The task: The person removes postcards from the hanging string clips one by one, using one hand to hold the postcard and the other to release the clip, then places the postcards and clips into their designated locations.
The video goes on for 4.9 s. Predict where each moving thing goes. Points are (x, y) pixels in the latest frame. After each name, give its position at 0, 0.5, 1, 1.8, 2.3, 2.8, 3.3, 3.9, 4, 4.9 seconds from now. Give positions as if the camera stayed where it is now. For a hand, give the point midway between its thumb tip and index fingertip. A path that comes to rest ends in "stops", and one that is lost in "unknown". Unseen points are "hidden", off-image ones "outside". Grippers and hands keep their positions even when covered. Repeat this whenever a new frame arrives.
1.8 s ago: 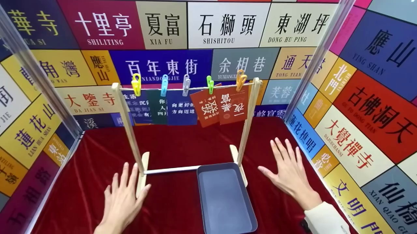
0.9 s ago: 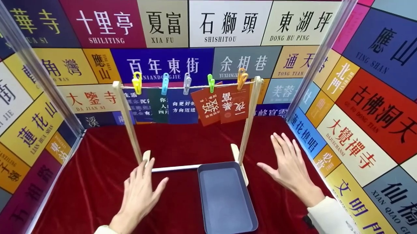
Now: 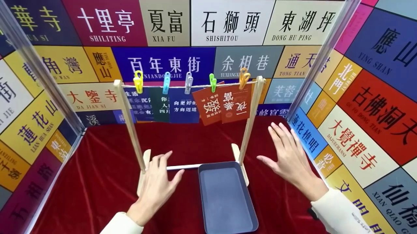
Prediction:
left hand: (181, 158) (187, 155) (195, 154) (206, 146) (213, 138) (217, 132) (221, 127) (222, 120) (223, 119) (227, 116)
right hand: (267, 139) (267, 133) (266, 128) (262, 115) (262, 102) (258, 91) (253, 82) (248, 75) (248, 74) (245, 74)

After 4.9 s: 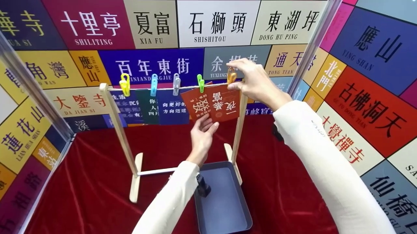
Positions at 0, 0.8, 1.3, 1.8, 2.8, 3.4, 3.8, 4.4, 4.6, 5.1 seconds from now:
red postcard with 一夜暴富 text: (224, 103) (227, 107) (227, 108) (227, 110) (226, 113) (220, 116) (218, 119) (210, 123) (207, 124) (203, 130)
orange clip: (231, 77) (231, 80) (232, 81) (232, 80) (235, 75) (234, 77) (234, 80) (231, 86) (230, 89) (227, 96)
left hand: (217, 116) (222, 117) (220, 118) (221, 119) (219, 123) (213, 125) (211, 129) (203, 133) (201, 134) (195, 140)
right hand: (232, 74) (233, 72) (234, 73) (235, 72) (238, 65) (238, 68) (239, 71) (240, 80) (241, 82) (238, 91)

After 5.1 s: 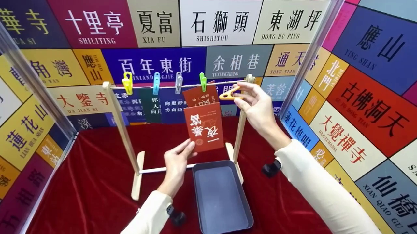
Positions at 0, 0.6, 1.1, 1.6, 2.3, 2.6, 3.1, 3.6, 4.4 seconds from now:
red postcard with 一夜暴富 text: (205, 128) (197, 134) (190, 140) (184, 146) (181, 159) (177, 166) (173, 176) (171, 189) (166, 206)
orange clip: (229, 94) (225, 105) (223, 113) (223, 121) (223, 132) (224, 138) (223, 146) (221, 154) (220, 163)
left hand: (197, 138) (190, 144) (182, 151) (177, 157) (175, 168) (170, 175) (167, 185) (165, 197) (161, 212)
right hand: (240, 89) (235, 100) (233, 109) (232, 117) (232, 129) (233, 134) (231, 142) (228, 150) (227, 159)

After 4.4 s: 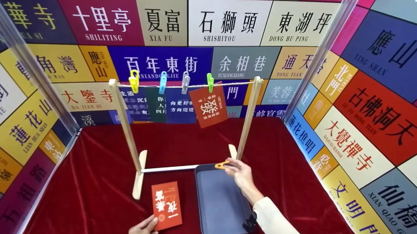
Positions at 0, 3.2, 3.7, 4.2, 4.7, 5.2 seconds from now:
orange clip: (223, 165) (217, 181) stops
right hand: (230, 162) (225, 176) (225, 176) (225, 175) (228, 173) (228, 171)

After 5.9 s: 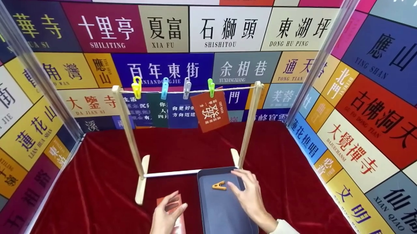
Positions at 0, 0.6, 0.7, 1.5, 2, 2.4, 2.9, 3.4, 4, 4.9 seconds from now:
left hand: (187, 195) (192, 182) (193, 179) (200, 165) (204, 157) (205, 149) (206, 141) (205, 135) (205, 129) (207, 124)
right hand: (234, 174) (233, 170) (233, 168) (229, 159) (230, 150) (229, 145) (229, 133) (227, 119) (222, 99) (215, 81)

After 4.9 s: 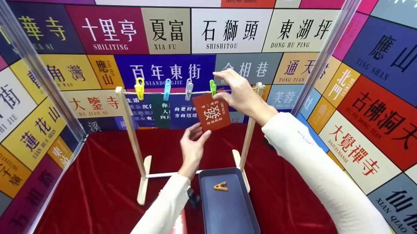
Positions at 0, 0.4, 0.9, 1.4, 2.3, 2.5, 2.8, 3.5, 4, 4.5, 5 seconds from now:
red postcard with large 發 character: (212, 111) (212, 111) (214, 113) (213, 114) (211, 117) (209, 119) (208, 121) (207, 125) (203, 127) (201, 130) (198, 134)
green clip: (213, 88) (213, 88) (212, 89) (214, 89) (215, 85) (215, 83) (214, 83) (214, 87) (214, 92) (215, 93) (217, 97)
left hand: (209, 124) (209, 124) (211, 121) (212, 122) (208, 126) (206, 128) (205, 130) (203, 134) (199, 136) (196, 139) (193, 142)
right hand: (217, 82) (214, 81) (212, 83) (214, 83) (217, 78) (218, 77) (218, 76) (218, 80) (218, 86) (219, 87) (223, 92)

